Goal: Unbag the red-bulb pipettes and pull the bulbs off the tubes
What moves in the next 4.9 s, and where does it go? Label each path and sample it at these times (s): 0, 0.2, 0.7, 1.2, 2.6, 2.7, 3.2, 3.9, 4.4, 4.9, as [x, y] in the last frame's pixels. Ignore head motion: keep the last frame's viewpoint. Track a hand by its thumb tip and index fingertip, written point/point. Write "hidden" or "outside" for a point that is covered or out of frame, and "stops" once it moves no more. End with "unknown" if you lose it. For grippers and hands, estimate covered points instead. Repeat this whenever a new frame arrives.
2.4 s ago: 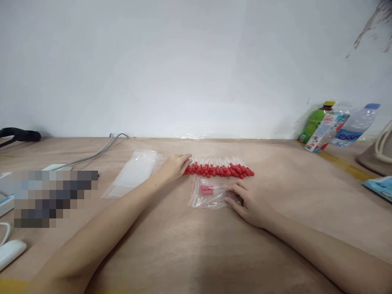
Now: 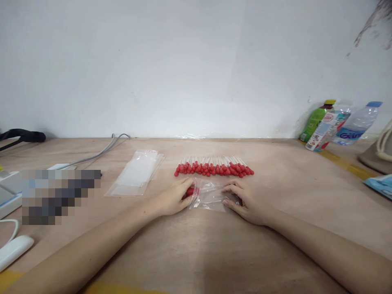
clear zip bag: [210, 196] [208, 195] [207, 194] [208, 194] [207, 198] [208, 198] [206, 203] [144, 166] [142, 169] [139, 165]
bunch of red-bulb pipettes: [197, 192] [192, 188] [168, 141] [195, 162] hidden hidden hidden hidden hidden hidden
left hand: [195, 195]/[196, 194] [191, 189]/[192, 187] [167, 143]/[164, 137] [192, 160]/[193, 163] [192, 202]/[202, 186] [192, 207]/[203, 190] [196, 200]/[197, 182] [138, 167]/[139, 159] [156, 163]/[154, 157] [182, 169]/[175, 174]
right hand: [227, 201]/[222, 194] [228, 201]/[223, 195] [227, 202]/[223, 195] [227, 201]/[223, 195] [226, 207]/[217, 187] [227, 208]/[216, 187] [228, 206]/[219, 185] [229, 202]/[221, 188] stops

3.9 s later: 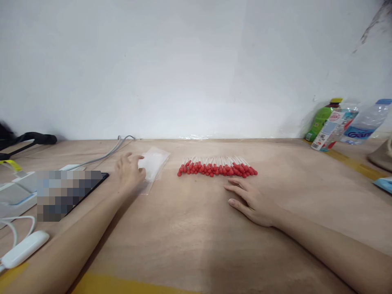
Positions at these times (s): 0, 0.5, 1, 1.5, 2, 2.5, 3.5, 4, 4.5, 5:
red rubber bulb: hidden hidden hidden [183, 169] [203, 184] hidden hidden [204, 193] [204, 194] [170, 166]
clear pipette tube: hidden hidden hidden [192, 160] [217, 184] [213, 188] [214, 193] [214, 194] [213, 195] [219, 181]
left hand: [143, 167]/[144, 160] [161, 163]/[158, 157] [186, 169]/[179, 174] [183, 173]/[184, 173] [200, 187]/[198, 186] [212, 192]/[214, 189] [209, 193]/[211, 194] [206, 195]/[209, 198] [204, 196]/[204, 196] [170, 167]/[172, 167]
right hand: [232, 202]/[225, 188] [232, 203]/[225, 188] [231, 203]/[224, 188] [233, 196]/[231, 174] [219, 191]/[214, 180] [217, 192]/[213, 191] [218, 196]/[210, 192] [222, 196]/[212, 192] [225, 197]/[213, 190] [224, 186]/[216, 177]

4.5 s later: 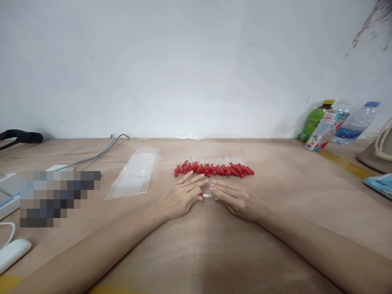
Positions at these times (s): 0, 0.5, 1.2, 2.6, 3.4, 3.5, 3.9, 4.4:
red rubber bulb: [201, 195] [166, 167] hidden [159, 175] stops
clear pipette tube: [211, 196] [217, 182] [197, 186] hidden hidden hidden hidden hidden
red rubber bulb: hidden hidden hidden [206, 191] [207, 192] [207, 193] [205, 197] [202, 198]
clear pipette tube: hidden hidden hidden [218, 192] [213, 192] [212, 193] [212, 197] [211, 198]
left hand: [202, 197]/[201, 197] [166, 167]/[168, 167] [173, 169]/[170, 169] [200, 193]/[202, 194] [209, 194]/[211, 191] [209, 195]/[210, 194] [207, 199]/[205, 200] [205, 200]/[201, 201]
right hand: [223, 198]/[210, 191] [221, 187]/[213, 178] [193, 196]/[195, 190] [219, 196]/[211, 181] [215, 196]/[206, 187] [215, 197]/[207, 189] [216, 200]/[209, 192] [220, 201]/[211, 194]

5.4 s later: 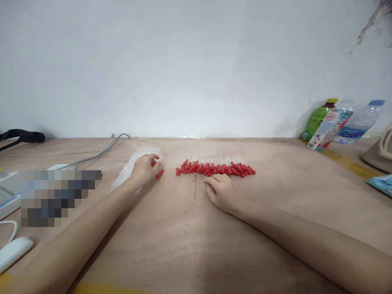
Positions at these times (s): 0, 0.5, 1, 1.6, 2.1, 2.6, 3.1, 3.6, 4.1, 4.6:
red rubber bulb: [156, 161] hidden hidden [157, 173] stops
clear pipette tube: [204, 180] [199, 186] stops
red rubber bulb: hidden hidden [175, 168] [203, 187] [207, 193] [208, 194] [208, 195] [208, 196] [172, 174] [151, 162]
clear pipette tube: hidden hidden [183, 160] [221, 185] [220, 193] [217, 194] [215, 194] [215, 196] [221, 185] [208, 182]
left hand: [159, 162]/[159, 159] [171, 166]/[167, 166] [176, 169]/[172, 169] [198, 188]/[198, 186] [206, 197]/[207, 188] [211, 196]/[212, 192] [211, 194]/[213, 192] [211, 197]/[209, 199] [183, 169]/[186, 167] [158, 164]/[154, 163]
right hand: [210, 185]/[204, 184] [193, 197]/[196, 184] [192, 201]/[196, 181] [227, 195]/[225, 171] [223, 197]/[214, 188] [217, 198]/[211, 184] [219, 197]/[210, 188] [222, 199]/[212, 193] [231, 190]/[222, 180] [213, 185]/[207, 185]

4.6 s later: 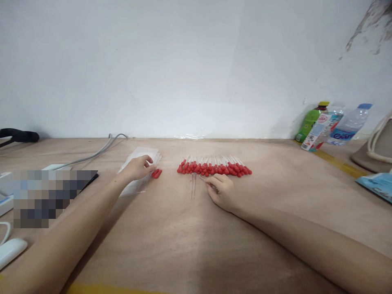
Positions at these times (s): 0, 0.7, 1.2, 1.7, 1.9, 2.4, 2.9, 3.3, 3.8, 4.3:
red rubber bulb: [149, 162] [152, 171] stops
clear pipette tube: [205, 181] [199, 187] stops
red rubber bulb: hidden [182, 166] [178, 168] [203, 191] [204, 191] [204, 190] [203, 193] [203, 196] [202, 199] hidden
clear pipette tube: hidden hidden [190, 162] [217, 191] [217, 190] [212, 191] [211, 192] [211, 196] [212, 199] [217, 187]
left hand: [156, 165]/[152, 163] [187, 168]/[186, 164] [180, 172]/[181, 168] [195, 193]/[200, 191] [196, 194]/[201, 190] [206, 192]/[207, 189] [207, 194]/[208, 191] [204, 197]/[207, 196] [204, 201]/[205, 201] [173, 167]/[177, 163]
right hand: [210, 185]/[205, 185] [192, 198]/[193, 185] [212, 190]/[208, 173] [219, 198]/[212, 180] [219, 193]/[210, 183] [215, 194]/[209, 183] [215, 196]/[206, 188] [216, 200]/[208, 193] [221, 202]/[210, 195] [228, 193]/[218, 182]

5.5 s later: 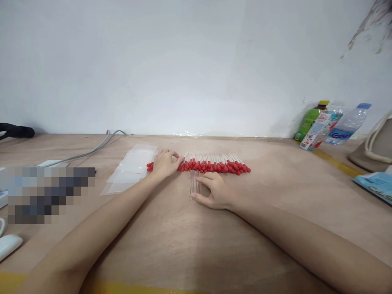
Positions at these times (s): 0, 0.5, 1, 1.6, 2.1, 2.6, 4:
red rubber bulb: [182, 161] [181, 158] [198, 190] [200, 187] [201, 189] hidden [150, 157]
clear pipette tube: hidden [187, 148] [214, 191] [213, 190] [210, 189] [210, 191] [209, 180]
left hand: [183, 157]/[178, 159] [179, 162]/[177, 163] [194, 191]/[193, 190] [196, 191]/[198, 187] [204, 191]/[204, 188] [205, 192]/[206, 192] [152, 157]/[147, 154]
right hand: [194, 197]/[194, 180] [217, 186]/[214, 174] [220, 198]/[213, 178] [217, 195]/[209, 187] [213, 195]/[206, 185] [215, 195]/[206, 189] [214, 184]/[211, 186]

